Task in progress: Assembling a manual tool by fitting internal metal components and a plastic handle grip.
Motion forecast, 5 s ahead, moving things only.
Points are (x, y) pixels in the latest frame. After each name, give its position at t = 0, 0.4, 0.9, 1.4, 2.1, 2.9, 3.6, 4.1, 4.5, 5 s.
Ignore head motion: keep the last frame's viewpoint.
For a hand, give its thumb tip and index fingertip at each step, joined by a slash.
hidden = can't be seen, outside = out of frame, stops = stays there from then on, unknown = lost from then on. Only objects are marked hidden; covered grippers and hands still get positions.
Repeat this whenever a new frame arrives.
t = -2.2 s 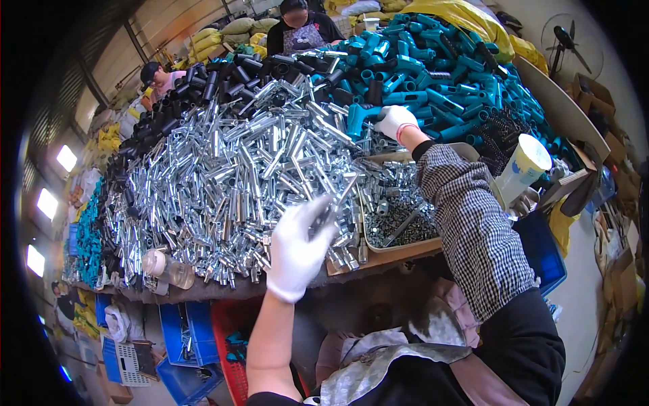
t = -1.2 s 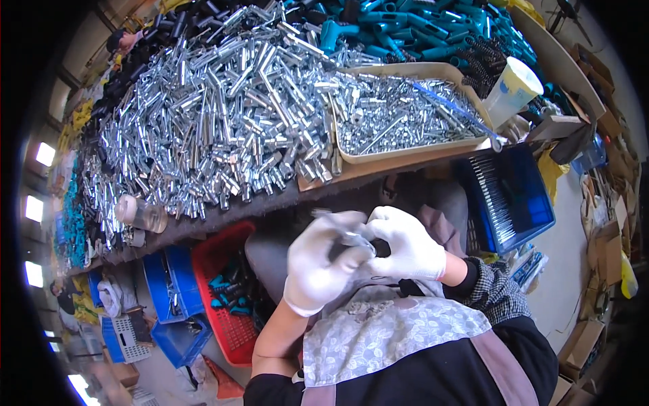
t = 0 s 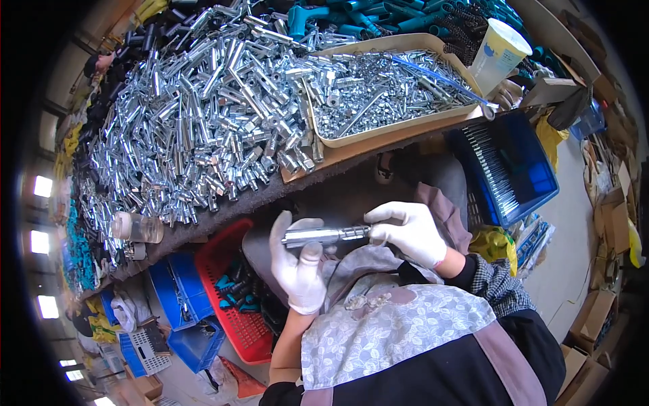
silver metal tube: (319, 236) (331, 229) (374, 244) (372, 239) (372, 230) (318, 243) (329, 263) (341, 261) (345, 261) (351, 264)
thin metal rod: hidden hidden hidden hidden (446, 182) (344, 249) (380, 220) (380, 227) (384, 225) (377, 243)
short coil spring: (363, 232) (371, 222) (390, 237) (387, 227) (385, 213) (331, 213) (352, 238) (366, 238) stops
left hand: (313, 245)/(283, 214) (314, 231)/(301, 211) (375, 254)/(374, 235) (368, 252)/(361, 238) (371, 244)/(366, 228) (321, 255)/(312, 240) (334, 270)/(324, 254) (344, 269)/(334, 256) (350, 271)/(340, 258) (354, 274)/(346, 260)
right hand: (376, 229)/(369, 218) (378, 222)/(373, 208) (404, 226)/(399, 223) (478, 158)/(474, 150) (460, 171)/(456, 164) (352, 247)/(350, 247) (399, 206)/(398, 204) (381, 232)/(381, 229) (382, 235)/(381, 231) (374, 256)/(372, 238)

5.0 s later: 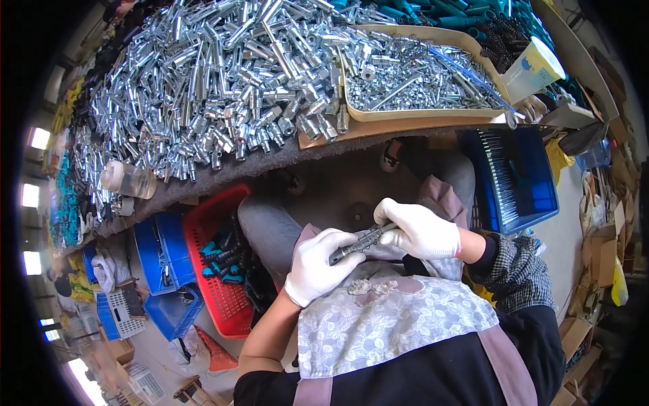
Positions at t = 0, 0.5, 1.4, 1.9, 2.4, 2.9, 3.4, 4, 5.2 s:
silver metal tube: (357, 246) (357, 233) (349, 212) (343, 212) (349, 220) (353, 216) (355, 239) hidden hidden
teal slotted plastic sleeve: hidden hidden hidden (397, 4) outside (428, 70) (407, 215) (380, 247) (370, 229)
short coil spring: (381, 220) (380, 216) (369, 196) (364, 194) (372, 200) (375, 194) hidden hidden hidden
left hand: (359, 256)/(353, 241) (361, 244)/(353, 226) (350, 225)/(342, 213) (345, 224)/(338, 210) (351, 233)/(343, 217) (352, 229)/(344, 213) (364, 250)/(358, 227) (383, 267)/(382, 229) (361, 249)/(359, 220)
right hand: (382, 240)/(383, 222) (387, 206)/(360, 204) (396, 8)/(396, 9) (416, 10)/(414, 3) outside (422, 82)/(423, 48) (421, 226)/(409, 202) (381, 250)/(367, 225) (393, 191)/(388, 189)

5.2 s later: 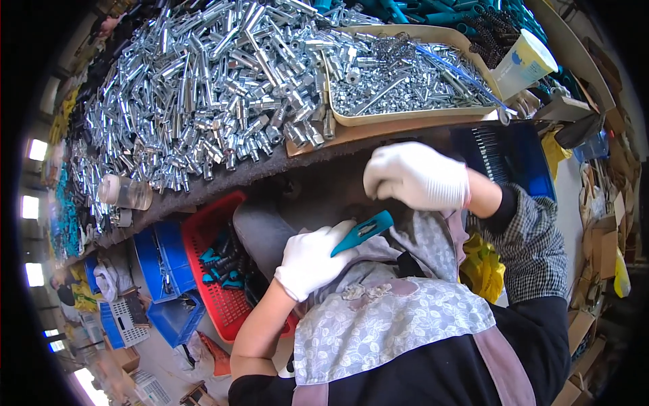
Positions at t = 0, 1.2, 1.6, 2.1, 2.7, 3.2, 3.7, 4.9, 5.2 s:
teal slotted plastic sleeve: (362, 232) (357, 243) (363, 216) (364, 215) (368, 224) (352, 224) (357, 226) (351, 227) (369, 210)
left hand: (354, 252)/(352, 224) (364, 258)/(360, 231) (350, 238)/(349, 207) (358, 236)/(354, 207) (353, 245)/(354, 205) (349, 239)/(339, 185) (355, 241)/(348, 192) (357, 239)/(340, 193) (356, 234)/(351, 200)
right hand: (382, 195)/(377, 192) (367, 245)/(377, 237) (371, 162)/(374, 159) (391, 81)/(390, 81) (360, 203)/(359, 191) (368, 234)/(356, 210) (370, 235)/(355, 211) (374, 230)/(363, 212) (383, 99)/(391, 97)

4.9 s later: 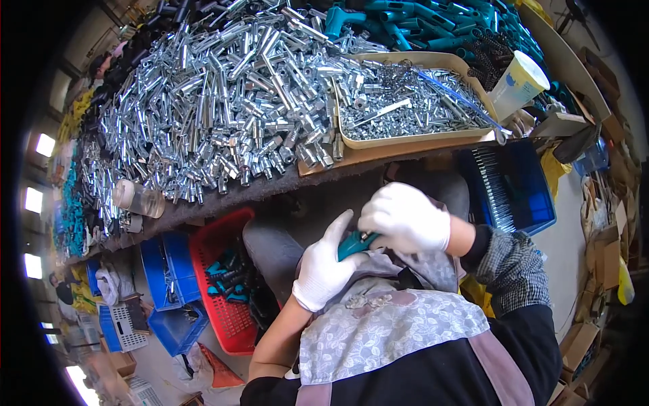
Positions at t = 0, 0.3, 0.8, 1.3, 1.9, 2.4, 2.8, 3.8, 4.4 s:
silver metal tube: hidden hidden hidden hidden (344, 263) (326, 258) (330, 253) hidden hidden
teal slotted plastic sleeve: (357, 244) (373, 227) (369, 230) (351, 204) (353, 208) (325, 200) (335, 198) (360, 236) (365, 238)
black ribbed grip: hidden hidden hidden hidden hidden hidden hidden (374, 196) (369, 234)
left hand: (362, 255)/(347, 212) (361, 250)/(357, 218) (362, 249)/(356, 225) (351, 233)/(343, 206) (351, 232)/(350, 207) (312, 220)/(332, 201) (322, 215)/(340, 200) (354, 239)/(361, 220) (376, 251)/(363, 226)
right hand: (378, 247)/(368, 229) (387, 125)/(394, 123) (388, 121)/(392, 119) (366, 220)/(367, 209) (349, 215)/(349, 192) (411, 37)/(410, 38) (414, 51)/(416, 49) (389, 192)/(374, 162) (438, 110)/(437, 106)

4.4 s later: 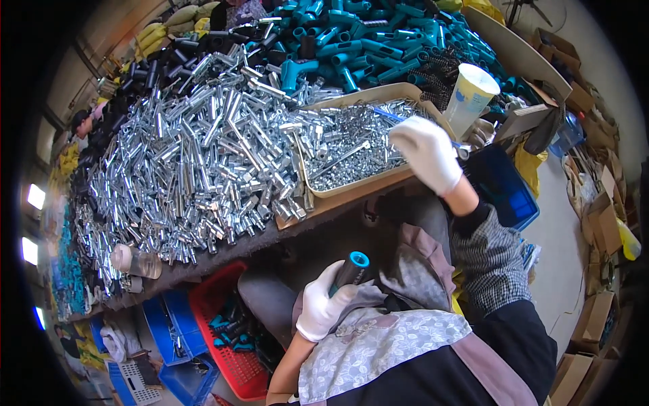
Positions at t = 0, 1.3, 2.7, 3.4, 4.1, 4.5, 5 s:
teal slotted plastic sleeve: (347, 276) (322, 266) (315, 274) (323, 298) (325, 306) (296, 297) hidden
black ribbed grip: (350, 272) (323, 262) (319, 270) (331, 287) (341, 294) (305, 284) (320, 306)
teal pistol-shaped handle: (294, 72) (294, 72) (366, 171) (392, 243) (393, 283) (333, 246) (357, 282)
long dark coil spring: hidden hidden (334, 239) (352, 267) hidden hidden hidden
left hand: (357, 287)/(344, 265) (332, 277)/(323, 257) (335, 285)/(312, 257) (339, 308)/(322, 277) (339, 317)/(327, 285) (321, 301)/(310, 288) (329, 308)/(319, 298)
right hand: (393, 145)/(392, 142) (330, 193)/(328, 185) (377, 169)/(365, 146) (392, 249)/(377, 236) (367, 277)/(352, 264) (378, 241)/(353, 236) (365, 248)/(343, 242)

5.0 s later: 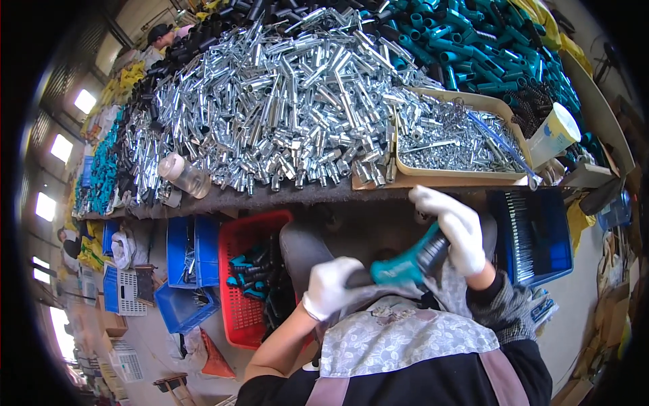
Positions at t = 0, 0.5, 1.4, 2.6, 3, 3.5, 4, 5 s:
silver metal tube: hidden hidden (395, 211) (375, 261) (377, 261) (377, 268) (377, 267) hidden
teal slotted plastic sleeve: hidden hidden (409, 232) (399, 266) (400, 267) (399, 271) (399, 271) hidden
black ribbed grip: (359, 278) (371, 292) (416, 258) hidden hidden hidden hidden hidden
teal pistol-shaped handle: (409, 265) (422, 282) (431, 281) hidden (465, 261) (464, 259) (468, 257) hidden
silver hex nozzle fitting: hidden hidden (356, 183) (355, 248) (354, 253) (353, 263) (353, 263) hidden
left hand: (366, 283)/(361, 270) (374, 289)/(371, 278) (367, 193)/(353, 179) (352, 271)/(355, 236) (351, 268)/(354, 248) (352, 273)/(357, 260) (360, 272)/(357, 255) (367, 285)/(367, 259)
right hand: (438, 232)/(418, 220) (437, 252)/(416, 248) (400, 241)/(394, 236) (386, 275)/(374, 273) (385, 276)/(382, 257) (384, 282)/(383, 261) (387, 280)/(386, 259) (370, 269)/(370, 259)

